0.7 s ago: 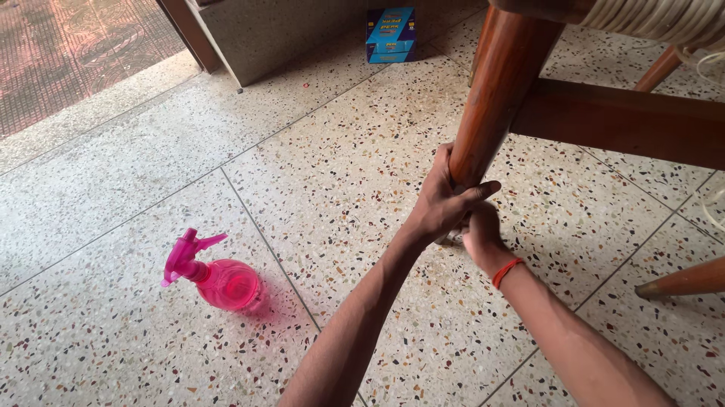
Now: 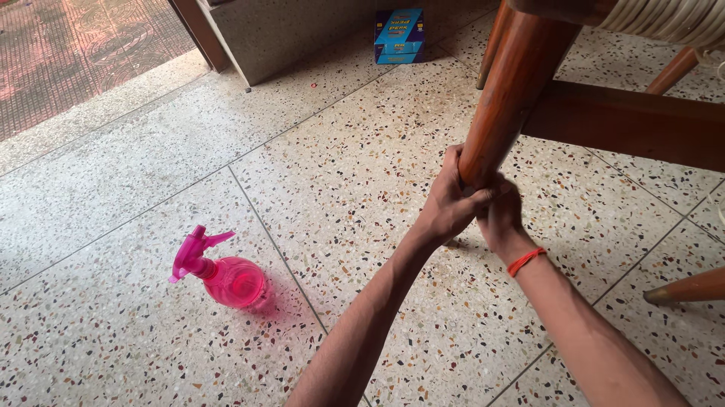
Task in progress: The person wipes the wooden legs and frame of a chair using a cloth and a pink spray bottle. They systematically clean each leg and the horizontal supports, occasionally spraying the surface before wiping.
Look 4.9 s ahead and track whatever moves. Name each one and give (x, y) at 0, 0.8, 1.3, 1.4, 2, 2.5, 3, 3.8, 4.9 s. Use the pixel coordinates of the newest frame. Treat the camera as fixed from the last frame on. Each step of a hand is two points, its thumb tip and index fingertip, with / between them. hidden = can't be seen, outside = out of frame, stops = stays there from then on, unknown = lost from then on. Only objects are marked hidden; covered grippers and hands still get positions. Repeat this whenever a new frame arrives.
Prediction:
wooden chair with torn woven seat: (606, 93) (608, 93) (608, 96) (610, 93) (648, 72) outside outside outside outside
small brown cloth: (470, 225) (484, 211) (464, 238) (479, 224) (502, 167) (485, 193) (530, 159) (572, 113) outside
left hand: (503, 191)/(476, 149) (500, 188)/(477, 150) (508, 189)/(478, 150) (510, 190)/(475, 150) (483, 189)/(455, 158) (526, 126)/(435, 61) (579, 45)/(546, 20) (562, 49)/outside (556, 72)/(495, 14)
right hand: (489, 176)/(473, 175) (486, 188)/(476, 188) (470, 212)/(461, 217) (482, 198)/(472, 203) (506, 155)/(493, 147) (479, 187)/(471, 176) (575, 186)/(548, 151) (579, 165)/(540, 135) outside

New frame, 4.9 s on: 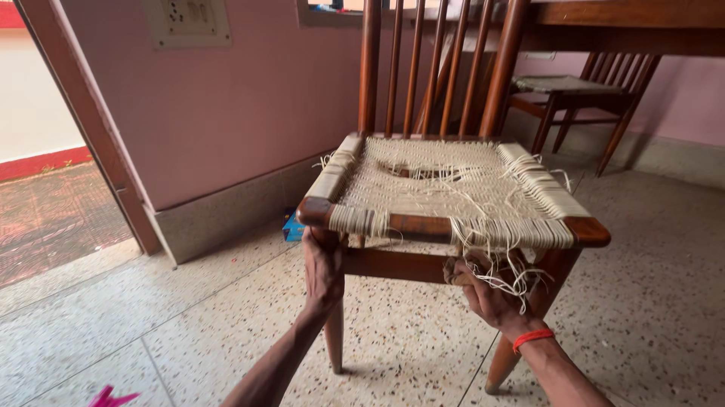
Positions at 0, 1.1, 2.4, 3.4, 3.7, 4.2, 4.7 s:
wooden chair with torn woven seat: (442, 194) (511, 186) (479, 168) (465, 156) (475, 154) (473, 153) (472, 148)
small brown cloth: (458, 269) (665, 281) hidden (506, 221) (518, 239) (508, 139) (524, 135)
left hand: (345, 241)/(317, 221) (390, 171)/(372, 164) (406, 204)/(367, 189) (494, 201)/(465, 171) (499, 201)/(472, 170) (514, 210)/(480, 177) (526, 216)/(498, 180)
right hand: (470, 283)/(462, 265) (657, 288)/(651, 265) (596, 202)/(612, 234) (487, 222)/(505, 220) (497, 240)/(510, 237) (476, 146)/(526, 118) (501, 142)/(532, 128)

